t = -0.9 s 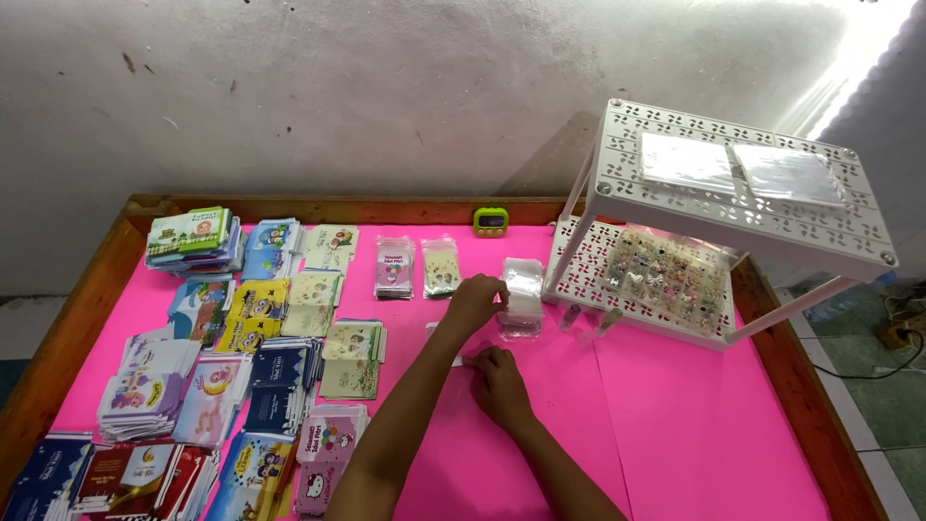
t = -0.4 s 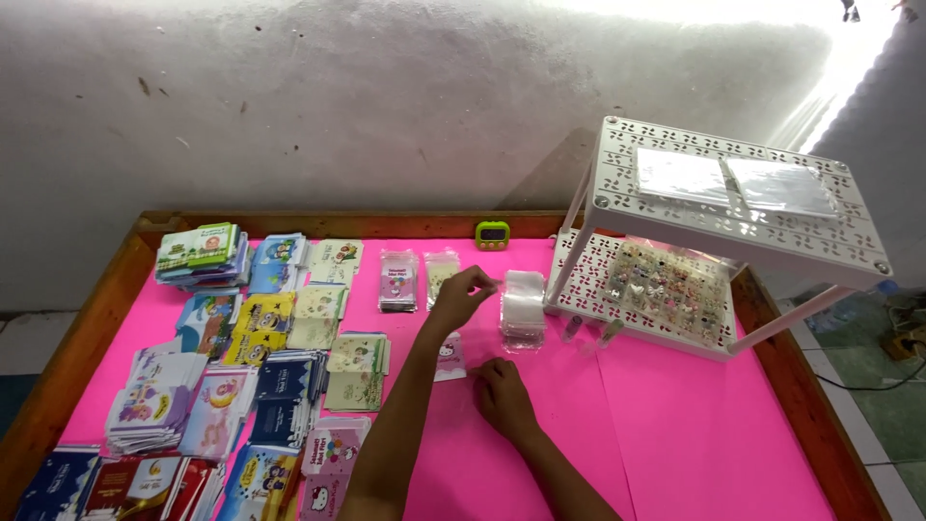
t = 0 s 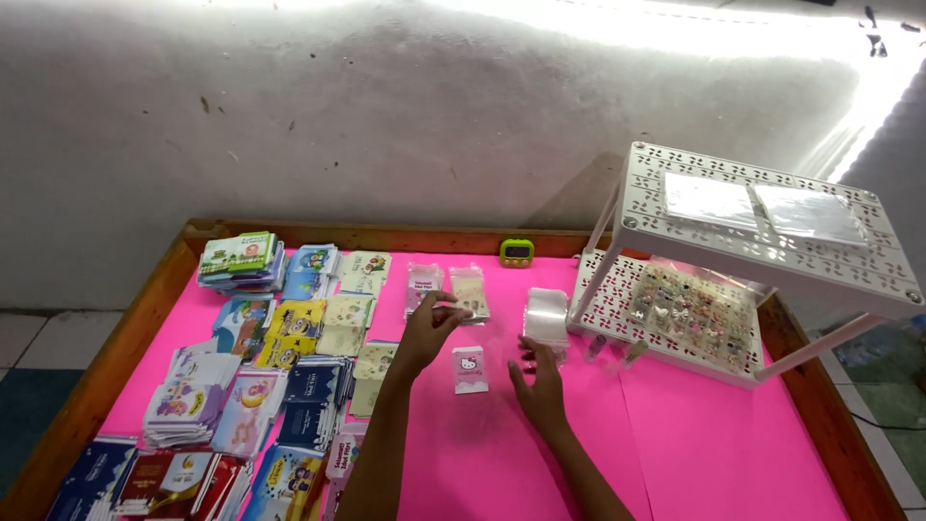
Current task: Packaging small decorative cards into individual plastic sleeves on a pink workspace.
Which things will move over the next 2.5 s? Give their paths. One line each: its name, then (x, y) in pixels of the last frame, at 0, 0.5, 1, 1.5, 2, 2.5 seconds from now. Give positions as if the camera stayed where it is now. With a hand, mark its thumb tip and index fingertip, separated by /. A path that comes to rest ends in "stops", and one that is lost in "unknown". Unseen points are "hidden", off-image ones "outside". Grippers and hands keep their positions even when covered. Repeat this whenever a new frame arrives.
clear plastic sleeve: (482, 323) (469, 338) (471, 351) (471, 355) (469, 379) (463, 391)
left hand: (464, 315)/(458, 303) (467, 348)/(461, 332) (478, 361)/(465, 342) (462, 349)/(462, 343) (463, 367)/(459, 368) (460, 380)/(458, 380)
right hand: (510, 363)/(519, 339) (474, 352)/(483, 330) (490, 339)/(479, 332) (485, 341)/(484, 323) (481, 366)/(483, 343) (472, 367)/(477, 350)

